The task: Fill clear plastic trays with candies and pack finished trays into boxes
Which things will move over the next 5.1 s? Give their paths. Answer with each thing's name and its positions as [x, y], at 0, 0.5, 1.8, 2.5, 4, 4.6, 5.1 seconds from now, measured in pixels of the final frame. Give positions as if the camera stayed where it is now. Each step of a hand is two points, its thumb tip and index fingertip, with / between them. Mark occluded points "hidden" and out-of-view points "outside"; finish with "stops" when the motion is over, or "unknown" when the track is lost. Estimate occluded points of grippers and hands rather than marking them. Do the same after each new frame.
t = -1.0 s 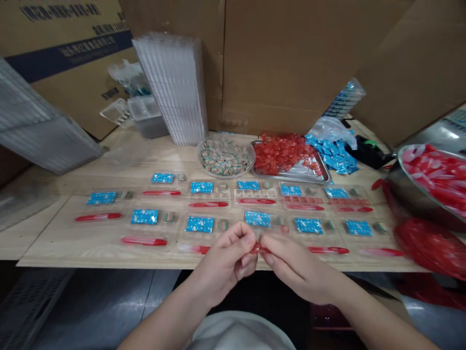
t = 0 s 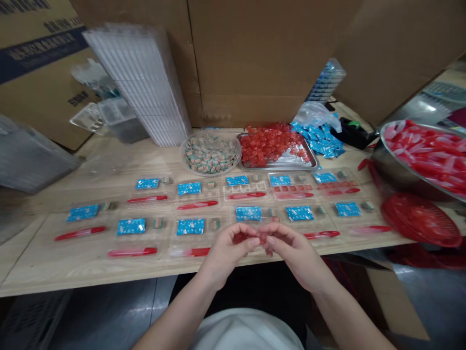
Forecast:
red wrapped candies: [262, 238] [268, 243] [255, 222] [257, 219] [257, 219] [257, 219] hidden
red wrapped candies: hidden hidden hidden hidden [264, 160] [252, 197] [249, 211]
left hand: [261, 240]/[255, 238] [267, 237]/[264, 247] [251, 252]/[258, 252] [245, 225]/[252, 221] [244, 240]/[252, 238] [245, 202]/[250, 193] [242, 216]/[243, 207]
right hand: [267, 239]/[260, 230] [276, 249]/[272, 238] [257, 222]/[254, 220] [266, 163]/[265, 165] [267, 159]/[264, 155] [258, 198]/[259, 199] [257, 212]/[252, 212]

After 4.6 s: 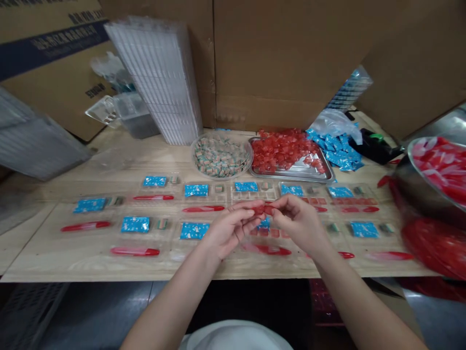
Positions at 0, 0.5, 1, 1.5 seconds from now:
red wrapped candies: [264, 209] [259, 224] [251, 245] [242, 236]
left hand: [256, 214]/[261, 204] [252, 230]/[253, 219] [241, 244]/[239, 241] [236, 261]/[236, 264]
right hand: [270, 211]/[270, 211] [268, 226]/[262, 225] [253, 246]/[247, 238] [244, 234]/[236, 232]

